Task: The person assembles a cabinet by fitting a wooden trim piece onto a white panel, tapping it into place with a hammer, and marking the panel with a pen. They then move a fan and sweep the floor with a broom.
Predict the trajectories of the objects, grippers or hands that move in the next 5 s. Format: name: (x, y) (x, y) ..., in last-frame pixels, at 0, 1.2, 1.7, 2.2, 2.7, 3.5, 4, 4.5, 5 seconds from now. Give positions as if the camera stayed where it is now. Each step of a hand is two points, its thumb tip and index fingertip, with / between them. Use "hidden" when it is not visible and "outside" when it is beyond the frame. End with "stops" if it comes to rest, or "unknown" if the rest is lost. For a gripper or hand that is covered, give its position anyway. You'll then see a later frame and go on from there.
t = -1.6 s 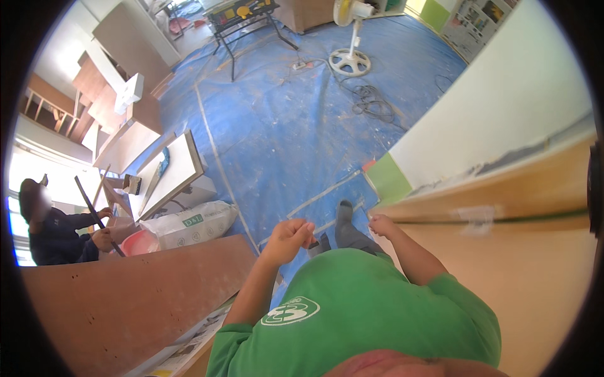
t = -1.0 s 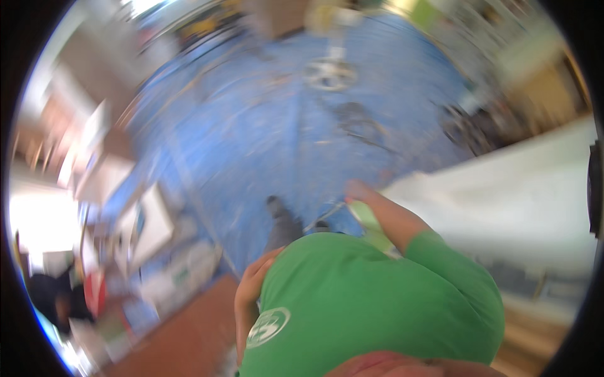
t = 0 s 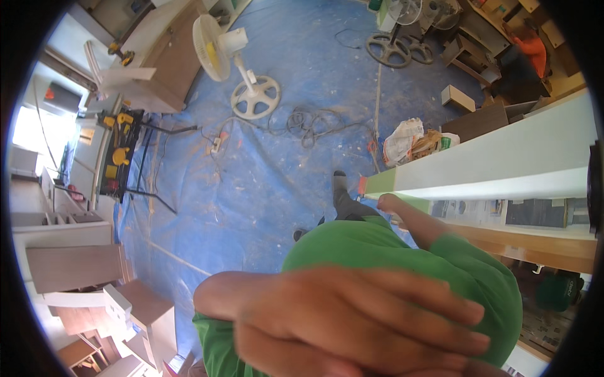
thin black fan power cord: (345, 40) (345, 40) (345, 40) (345, 40) (345, 40) hidden hidden (419, 83) (421, 88)
left hand: outside/(425, 367) (271, 151)/(269, 154) (316, 36)/(314, 39) (329, 63)/(325, 66) (356, 31)/(353, 35) (426, 68)/(423, 73) (427, 65)/(423, 69) (420, 47)/(413, 44) (406, 72)/(404, 75)
right hand: (378, 209)/(380, 207) (413, 143)/(414, 145) (409, 115)/(411, 119) (428, 58)/(428, 60) (428, 32)/(426, 33) (401, 31)/(398, 32) (399, 33)/(397, 34) (422, 35)/(421, 38) (433, 22)/(432, 22)

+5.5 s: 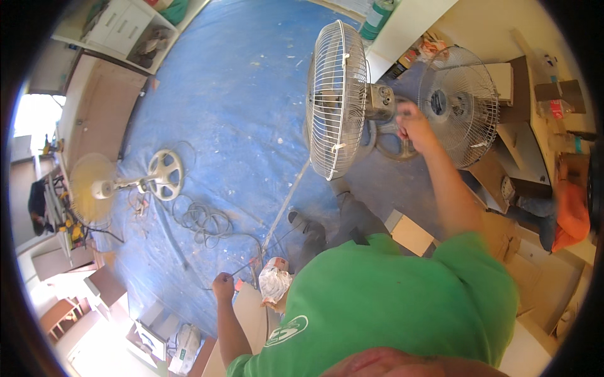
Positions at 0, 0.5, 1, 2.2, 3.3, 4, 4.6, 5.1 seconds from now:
thin black fan power cord: (247, 265) (270, 314) (275, 298) (287, 224) (311, 220) (266, 172) (274, 173) (281, 173)
left hand: (230, 278)/(229, 276) (260, 311)/(259, 308) (282, 304)/(278, 300) (284, 288)/(279, 284) (256, 229)/(256, 218) (212, 243)/(205, 231) (143, 266)/(142, 262) (130, 240)/(136, 239)
right hand: (398, 117)/(396, 116) (421, 52)/(420, 58) (443, 94)/(442, 95) (393, 139)/(391, 140) (308, 239)/(314, 232) (261, 189)/(269, 184) (297, 162)/(299, 158) (262, 209)/(264, 213)

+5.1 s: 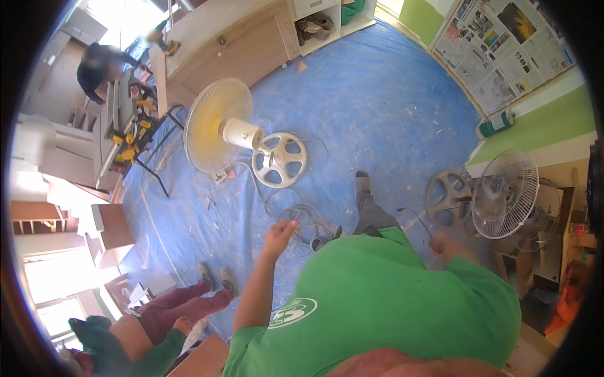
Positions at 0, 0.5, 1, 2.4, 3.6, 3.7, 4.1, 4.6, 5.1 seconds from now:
thin black fan power cord: (418, 219) hidden hidden hidden hidden hidden hidden (407, 255) (407, 255)
left hand: (293, 224)/(293, 225) (328, 149)/(337, 160) (297, 46)/(306, 54) (186, 7)/(181, 11) (292, 78)/(298, 81) (294, 78)/(300, 81) (301, 80)/(311, 86) (313, 74)/(313, 80) (325, 81)/(332, 80)
right hand: (430, 245)/(432, 248) (417, 183)/(418, 185) (308, 32)/(306, 32) (145, 25)/(145, 27) (148, 33)/(150, 33) (148, 33)/(150, 33) (135, 38)/(135, 39) (117, 27)/(112, 35) (187, 12)/(187, 21)

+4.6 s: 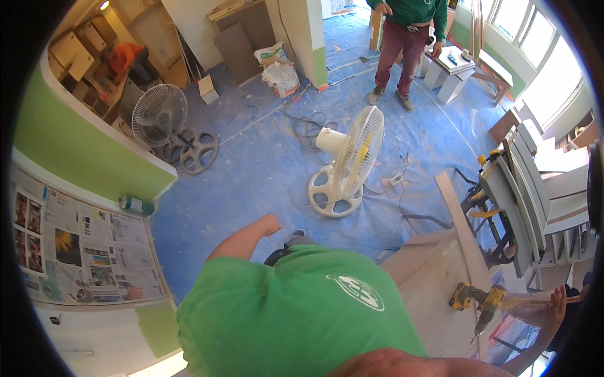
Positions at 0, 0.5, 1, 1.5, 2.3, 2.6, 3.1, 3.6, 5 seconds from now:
wooden-handled straw broom: (543, 301) (543, 301) (543, 301) (543, 292) (543, 281) (536, 300) (546, 272) (371, 202) (216, 183)
left hand: (273, 234)/(275, 229) (263, 226)/(257, 230) (231, 235)/(227, 242) (242, 230)/(241, 231) (252, 218)/(249, 221) (254, 241)/(249, 242) (261, 248)/(258, 248) (226, 265)/(226, 265) (208, 295)/(211, 296)
right hand: (561, 298)/(563, 287) (413, 270)/(412, 255) (283, 253)/(290, 248) (347, 232)/(353, 226) (555, 292)/(553, 295) (567, 290)/(567, 279) (554, 277)/(561, 277) (407, 173)/(423, 156) (218, 189)/(228, 191)

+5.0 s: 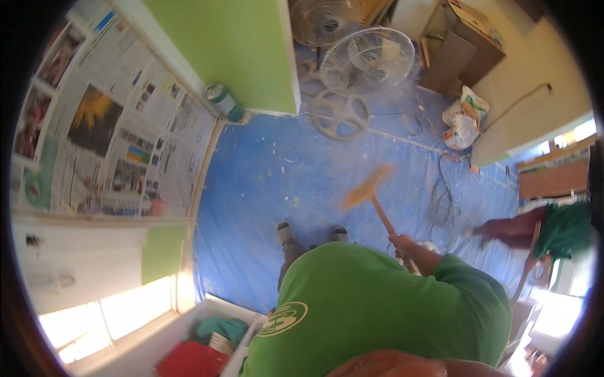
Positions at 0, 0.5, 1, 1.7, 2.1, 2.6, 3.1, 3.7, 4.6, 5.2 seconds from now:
wooden-handled straw broom: (384, 219) (239, 141) (360, 191) (381, 162) (502, 173) (333, 193) (503, 124) (356, 174) (405, 129) (446, 134)
left hand: (276, 300)/(278, 301) (197, 218)/(199, 219) (216, 253)/(219, 253) (202, 220)/(209, 223) (197, 227)/(203, 231) (206, 231)/(211, 237) (209, 236)/(211, 241) (205, 230)/(211, 235) (220, 210)/(219, 213) (253, 204)/(248, 203)
right hand: (387, 234)/(393, 245) (329, 188)/(337, 184) (361, 222)/(357, 233) (379, 206)/(376, 207) (450, 168)/(455, 168) (346, 222)/(348, 223) (442, 124)/(447, 129) (366, 201)/(368, 203) (378, 169)/(379, 174) (401, 162)/(399, 167)

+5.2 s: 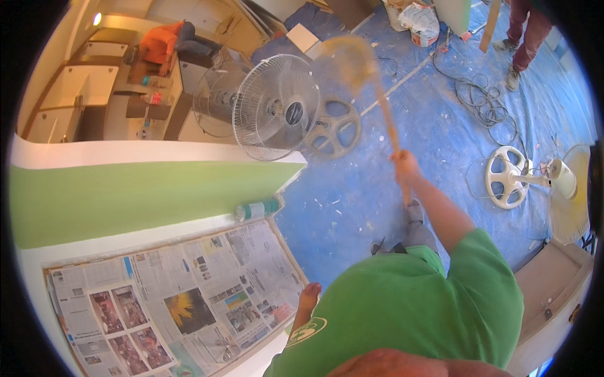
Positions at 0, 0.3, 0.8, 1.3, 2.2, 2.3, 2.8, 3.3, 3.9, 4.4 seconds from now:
wooden-handled straw broom: (385, 108) (379, 100) (421, 143) (379, 202) (349, 128) (342, 141) (334, 162) (361, 199) (423, 237) (455, 283)
left hand: (320, 286)/(320, 285) (328, 278)/(327, 276) (340, 278)/(340, 278) (345, 289)/(346, 290) (298, 268)/(303, 267) (296, 267)/(300, 267) (284, 246)/(288, 249) (284, 205)/(285, 207) (313, 237)/(313, 238) (364, 213)/(362, 211)
right hand: (391, 155)/(395, 158) (382, 163)/(388, 166) (432, 183)/(438, 185) (421, 230)/(424, 223) (352, 158)/(355, 160) (347, 172)/(350, 173) (345, 190)/(350, 190) (373, 249)/(379, 241) (428, 298)/(431, 297) (421, 328)/(419, 330)

